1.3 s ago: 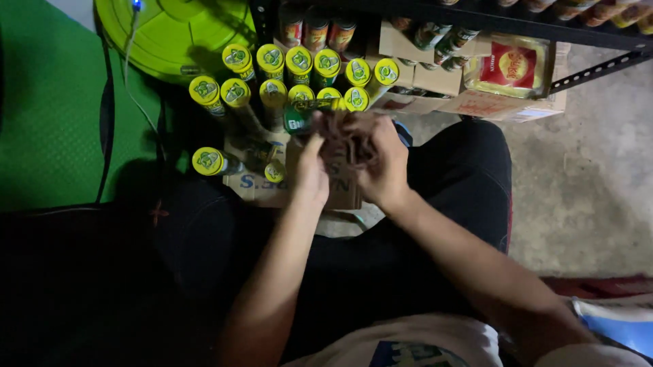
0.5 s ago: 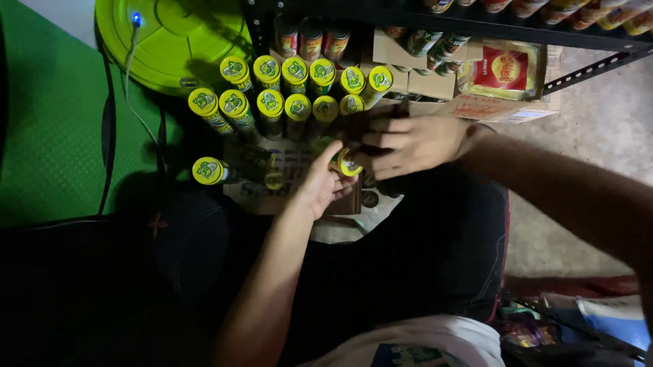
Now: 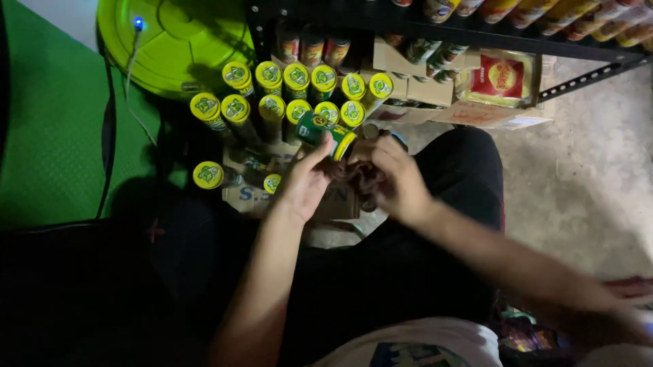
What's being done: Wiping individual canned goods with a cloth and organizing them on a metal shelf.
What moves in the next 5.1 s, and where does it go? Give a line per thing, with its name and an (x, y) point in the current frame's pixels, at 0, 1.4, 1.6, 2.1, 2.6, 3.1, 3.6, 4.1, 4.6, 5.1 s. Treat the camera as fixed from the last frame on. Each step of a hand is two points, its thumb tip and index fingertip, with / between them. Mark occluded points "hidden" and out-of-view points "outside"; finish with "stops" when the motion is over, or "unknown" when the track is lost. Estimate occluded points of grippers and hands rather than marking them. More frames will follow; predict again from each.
green and yellow sardine can: (325, 135) (328, 132) (328, 133) (327, 137) (317, 137) (322, 141) (326, 143) (353, 142) stops
brown cloth: (361, 171) (352, 154) (347, 147) (352, 151) (369, 173) (333, 191) stops
left hand: (330, 137)/(330, 131) (349, 149)/(342, 119) (346, 156)/(344, 135) (343, 149)/(339, 126) (333, 154)/(315, 112) (338, 157)/(302, 113) (343, 164)/(313, 108) (342, 159)/(332, 128) (346, 160)/(323, 131) (350, 163)/(324, 129)
right hand: (358, 186)/(356, 164) (354, 173)/(344, 140) (348, 170)/(342, 133) (343, 177)/(337, 154) (374, 170)/(365, 159) (348, 178)/(348, 157) (357, 159)/(355, 128) (373, 158)/(354, 141) (354, 162)/(350, 134) (350, 166)/(350, 134)

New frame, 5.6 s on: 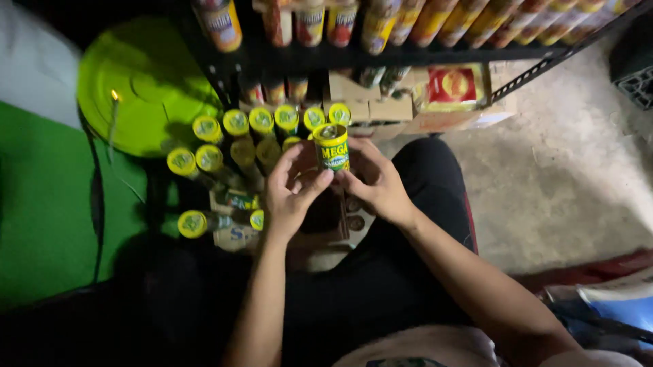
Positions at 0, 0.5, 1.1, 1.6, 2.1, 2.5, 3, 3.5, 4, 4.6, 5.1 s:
green and yellow sardine can: (332, 149) (398, 76) outside outside outside outside outside hidden hidden hidden hidden
green and yellow sardine can: (258, 219) hidden hidden hidden hidden hidden hidden hidden hidden hidden (285, 216)
left hand: (339, 175)/(312, 144) (386, 120)/(356, 68) outside outside outside outside outside (243, 185)/(252, 183) (277, 233)/(273, 220) (263, 220)/(262, 216) (283, 207)/(267, 213)
right hand: (337, 176)/(336, 143) (385, 114)/(392, 63) outside outside outside outside outside (299, 196)/(295, 190) (312, 216)/(306, 194) (328, 197)/(323, 184) (307, 216)/(317, 196)

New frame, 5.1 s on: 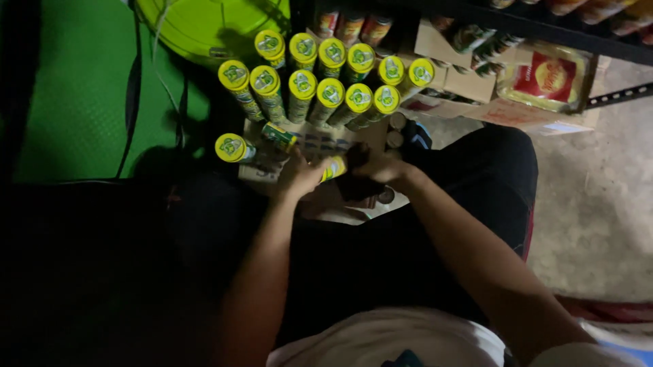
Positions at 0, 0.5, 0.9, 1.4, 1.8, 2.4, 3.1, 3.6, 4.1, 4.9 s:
brown cloth: (358, 175) (400, 153) (359, 158) (366, 155) (390, 147) (408, 132) (370, 142) (374, 149) stops
green and yellow sardine can: (329, 168) (351, 157) (346, 147) (339, 136) (335, 127) (359, 138) (341, 146) (341, 160) (340, 157) (337, 155)
left hand: (331, 159)/(309, 159) (344, 147)/(364, 128) (337, 128)/(356, 129) (334, 125)/(347, 130) (316, 120)/(325, 110) (387, 154)/(346, 125) (338, 138)/(332, 125) (327, 141)/(339, 140) (330, 128)/(332, 135) (327, 138)/(337, 131)
right hand: (344, 175)/(357, 157) (405, 142)/(397, 148) (350, 164)/(361, 109) (350, 160)/(357, 113) (393, 149)/(391, 144) (413, 122)/(417, 113) (353, 154)/(360, 110) (357, 157)/(375, 109) (357, 162)/(353, 134) (353, 159)/(353, 121)

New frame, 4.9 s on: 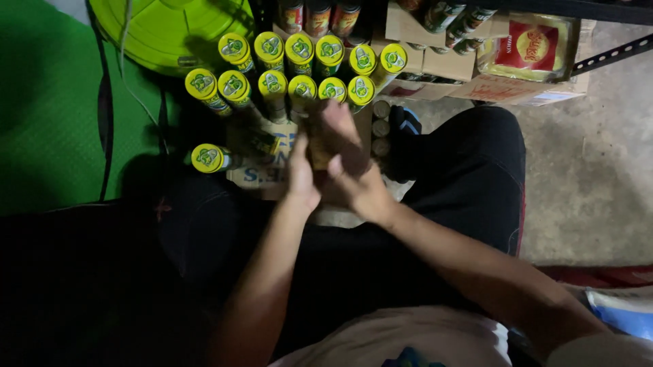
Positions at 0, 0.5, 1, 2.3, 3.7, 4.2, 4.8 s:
brown cloth: (345, 143) (349, 125) (337, 84) (338, 118) (384, 97) (386, 103) (383, 108)
green and yellow sardine can: (319, 148) (324, 140) (305, 109) hidden (320, 107) stops
left hand: (305, 132)/(317, 123) (303, 119)/(325, 115) (287, 80)/(320, 66) (303, 95)/(322, 104) (335, 107)/(305, 76) (334, 110)/(303, 76) (343, 122)/(309, 87)
right hand: (326, 153)/(323, 113) (331, 133)/(330, 95) (335, 107)/(321, 92) (328, 145)/(329, 86) (368, 88)/(395, 74) (346, 101)/(365, 89) (350, 104)/(360, 108)

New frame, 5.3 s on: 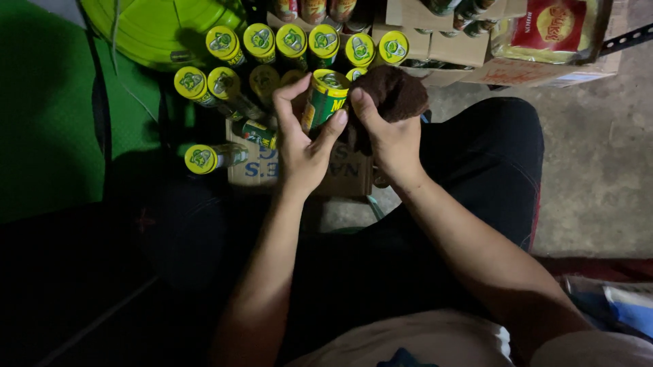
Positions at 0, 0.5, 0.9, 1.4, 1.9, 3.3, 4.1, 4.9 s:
brown cloth: (390, 99) (388, 99) (385, 103) (386, 101) (383, 100) (386, 76) (360, 105) (312, 118)
green and yellow sardine can: (324, 100) (325, 99) (324, 98) (314, 94) (321, 93) (309, 99) (304, 84) (293, 77)
left hand: (344, 116)/(310, 84) (346, 115)/(311, 85) (339, 117)/(324, 80) (332, 108)/(299, 76) (326, 107)/(298, 69) (284, 94)/(312, 76) (315, 85)/(289, 56) (259, 96)/(292, 79)
right hand: (352, 92)/(364, 94) (353, 90)/(362, 94) (348, 92)/(358, 100) (379, 92)/(370, 84) (377, 93)/(362, 86) (405, 81)/(383, 69) (380, 86)/(372, 83) (326, 156)/(305, 99)

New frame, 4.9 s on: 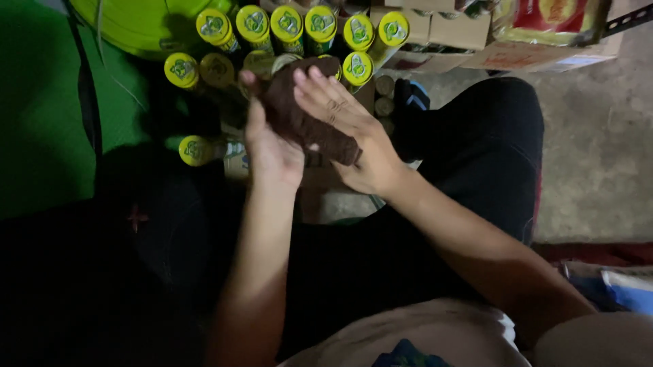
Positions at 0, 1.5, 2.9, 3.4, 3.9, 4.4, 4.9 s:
brown cloth: (304, 110) (383, 91) (365, 103) (370, 122) (399, 114) (395, 108) (388, 114)
green and yellow sardine can: (284, 69) (326, 102) (319, 104) (316, 102) (318, 95) (319, 103) (319, 116)
left hand: (249, 90)/(282, 72) (347, 115)/(326, 71) (320, 123)/(322, 75) (305, 119)/(313, 73) (337, 116)/(303, 69) (315, 105)/(306, 73) (298, 104)/(321, 85)
right hand: (318, 149)/(297, 90) (356, 95)/(362, 74) (349, 114)/(356, 101) (363, 115)/(358, 109) (423, 93)/(394, 80) (372, 108)/(374, 106) (359, 112)/(367, 118)

